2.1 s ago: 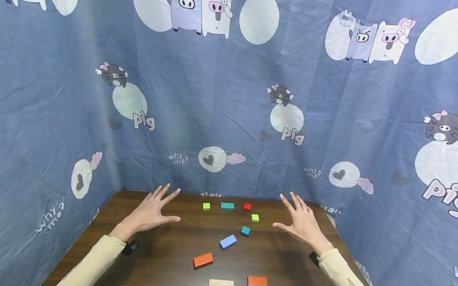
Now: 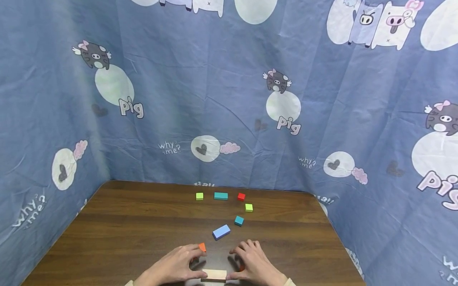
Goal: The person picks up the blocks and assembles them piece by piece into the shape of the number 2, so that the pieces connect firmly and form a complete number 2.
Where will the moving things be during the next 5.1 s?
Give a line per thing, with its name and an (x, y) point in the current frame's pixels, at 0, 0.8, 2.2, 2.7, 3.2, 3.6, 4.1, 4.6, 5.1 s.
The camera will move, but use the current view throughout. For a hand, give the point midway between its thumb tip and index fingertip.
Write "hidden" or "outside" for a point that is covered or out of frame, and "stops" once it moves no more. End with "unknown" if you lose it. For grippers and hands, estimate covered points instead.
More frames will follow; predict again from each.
right hand: (222, 263) (216, 271) (211, 267) (216, 265) (217, 263) (229, 258) (246, 252) (250, 251) (254, 257)

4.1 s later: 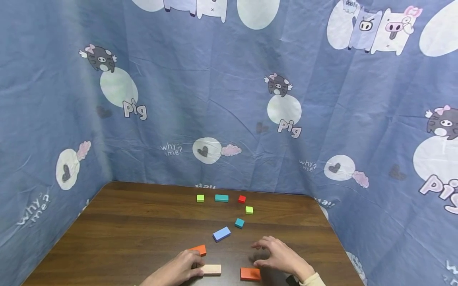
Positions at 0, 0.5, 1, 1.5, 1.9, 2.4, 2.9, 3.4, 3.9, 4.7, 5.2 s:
orange rectangular block: (250, 274) (250, 274) (250, 274) (250, 274) (249, 273) (249, 272) (247, 269) (241, 268) (236, 267) (230, 268) (229, 269)
right hand: (247, 254) (251, 253) (255, 260) (250, 268) (249, 269) (248, 269) (245, 267) (240, 266) (234, 266) (228, 267) (227, 266)

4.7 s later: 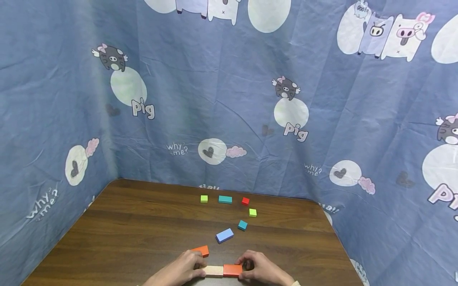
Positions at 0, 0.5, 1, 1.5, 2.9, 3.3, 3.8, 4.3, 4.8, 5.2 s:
left hand: (201, 270) (201, 270) (201, 270) (201, 270) (200, 272) (200, 272) (198, 252) (195, 254) (193, 252) (193, 250)
right hand: (231, 268) (230, 268) (222, 264) (216, 268) (212, 270) stops

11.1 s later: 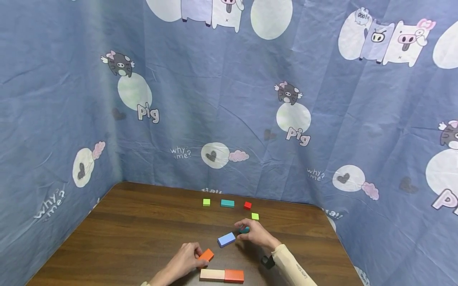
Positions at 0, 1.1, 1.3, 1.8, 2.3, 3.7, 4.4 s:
light blue rectangular block: (226, 239) (226, 239) (226, 239) (226, 239) (226, 239) (218, 246) (217, 245)
right hand: (229, 230) (225, 235) (225, 235) (224, 235) (224, 235) (215, 240) (214, 240)

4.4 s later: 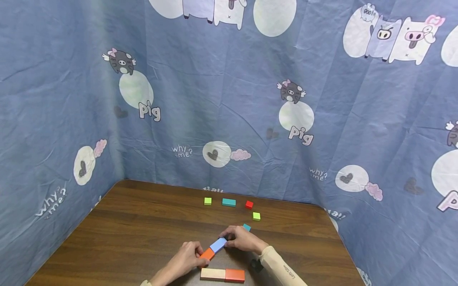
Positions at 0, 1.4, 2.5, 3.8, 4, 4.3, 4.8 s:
right hand: (215, 240) (227, 229) (242, 222) (240, 228) (239, 228) (237, 229) (233, 230)

